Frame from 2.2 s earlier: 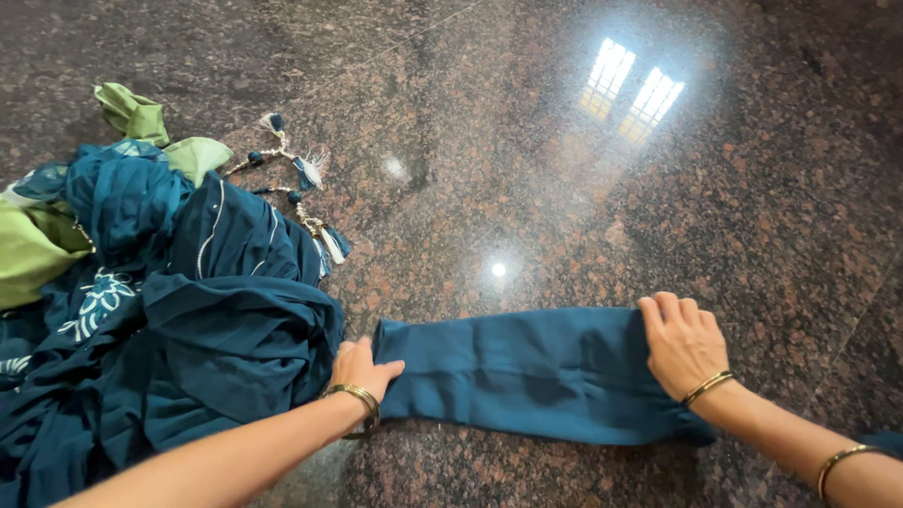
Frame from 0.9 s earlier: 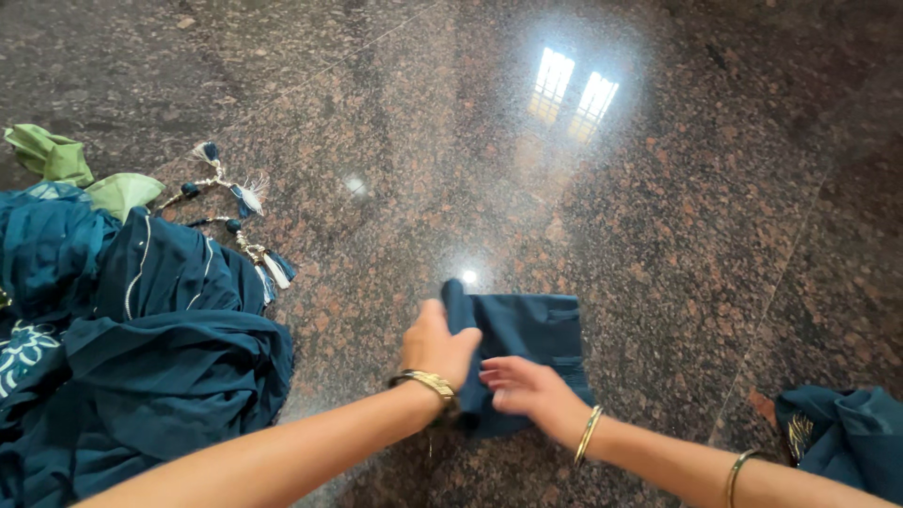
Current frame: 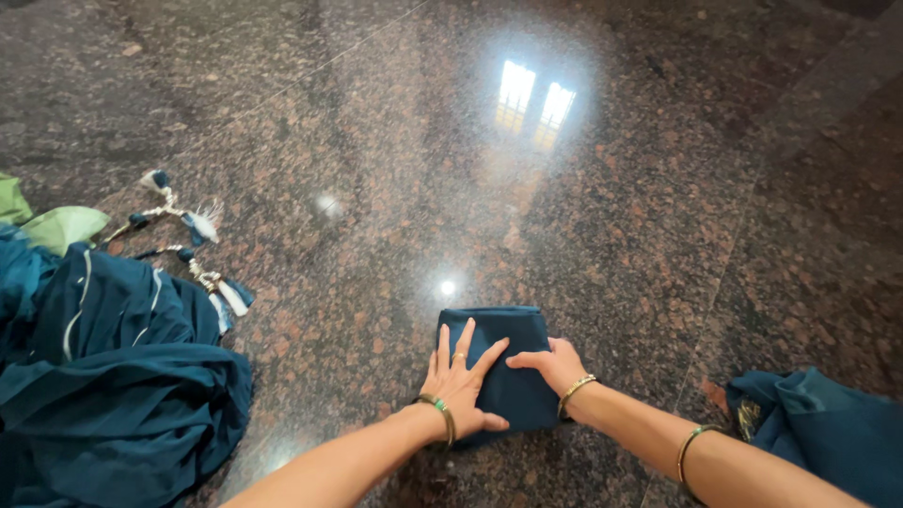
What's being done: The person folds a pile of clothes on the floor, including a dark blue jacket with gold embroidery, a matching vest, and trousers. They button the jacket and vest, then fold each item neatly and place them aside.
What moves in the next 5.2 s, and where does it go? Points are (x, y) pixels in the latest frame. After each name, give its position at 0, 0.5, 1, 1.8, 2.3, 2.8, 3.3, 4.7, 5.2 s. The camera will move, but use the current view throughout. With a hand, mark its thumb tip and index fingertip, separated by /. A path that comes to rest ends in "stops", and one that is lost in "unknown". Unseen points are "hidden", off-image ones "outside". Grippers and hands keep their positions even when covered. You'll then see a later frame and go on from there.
plain teal trousers: (494, 370) (625, 339) (633, 371) outside (847, 497) (835, 489) hidden hidden hidden
dark teal embroidered skirt with tassels: (120, 381) (120, 381) (120, 381) (120, 381) (120, 381) (120, 381) (120, 381) (111, 488) (191, 444)
left hand: (503, 428)/(502, 343) (556, 347)/(589, 323) (616, 385)/(582, 324) (811, 497)/(780, 431) (771, 497)/(778, 461) outside/(728, 429) (339, 438)/(333, 382) (208, 407)/(141, 399) (362, 471)/(356, 414)
right hand: (514, 362)/(520, 353) (608, 386)/(606, 370) (711, 416)/(742, 374) outside (768, 505)/(793, 457) (745, 483)/(798, 454) (467, 415)/(436, 381) (365, 480)/(359, 438) (399, 345)/(387, 337)

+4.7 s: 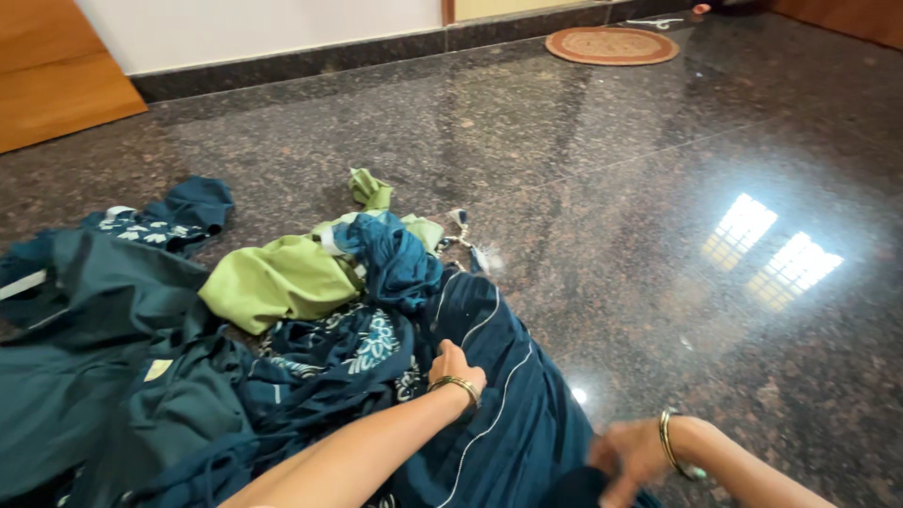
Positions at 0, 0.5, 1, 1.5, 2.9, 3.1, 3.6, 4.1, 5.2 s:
dark teal embroidered skirt with tassels: (501, 402) (546, 405) (709, 413) (673, 436) (688, 458) (686, 467) (694, 470) (716, 471) (724, 471)
dark teal floral-print top: (332, 370) (332, 370) (374, 368) (392, 371) stops
left hand: (496, 380)/(451, 350) (623, 503)/(629, 452) (436, 403)/(426, 358) (595, 360)/(558, 334) (573, 487)/(586, 433) (571, 435)/(580, 417) (634, 424)/(633, 406) (627, 437)/(641, 427) (630, 437)/(630, 420)
right hand: outside/(595, 474) (654, 415)/(640, 403) (777, 374)/(814, 352) (584, 485)/(578, 442) (647, 467)/(620, 430) (644, 452)/(633, 426) (663, 419)/(672, 408) (656, 433)/(658, 427) (673, 450)/(667, 432)

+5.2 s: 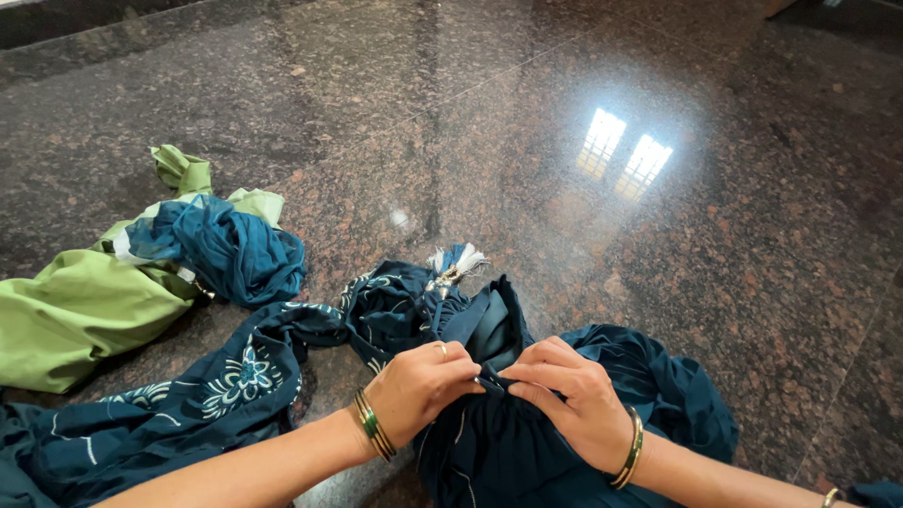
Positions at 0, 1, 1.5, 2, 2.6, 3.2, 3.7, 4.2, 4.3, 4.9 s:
dark teal embroidered skirt with tassels: (543, 409) (546, 406) (593, 214) outside outside outside outside outside outside hidden
left hand: (476, 392)/(474, 374) (469, 352)/(477, 345) outside outside outside unknown
right hand: (517, 391)/(510, 374) (507, 505)/(512, 497) (741, 113)/(749, 105) outside outside unknown

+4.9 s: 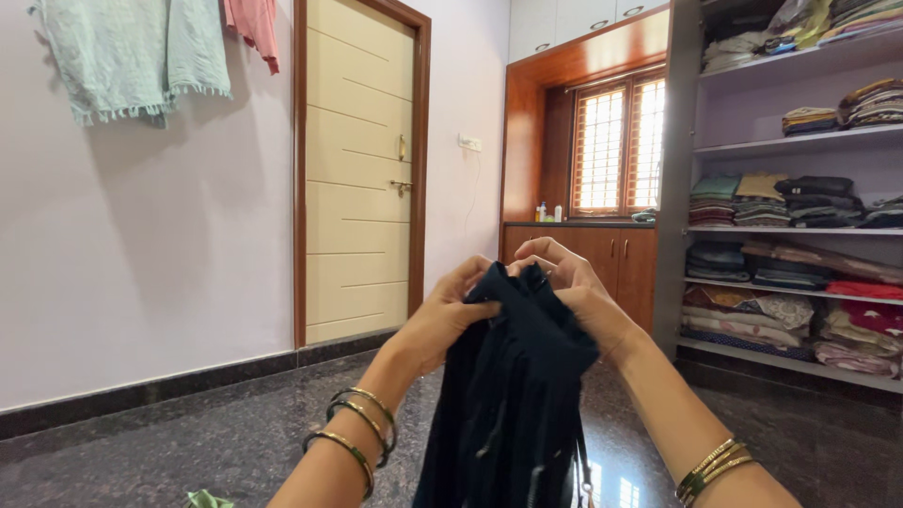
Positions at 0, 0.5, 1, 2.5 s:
dark teal embroidered skirt with tassels: (511, 395) (495, 403) (525, 423) outside
left hand: (503, 304)/(501, 281) (505, 304)/(501, 295) (560, 399)/(480, 335) outside
right hand: (530, 297)/(522, 257) (517, 318)/(518, 284) (532, 269)/(530, 260) outside

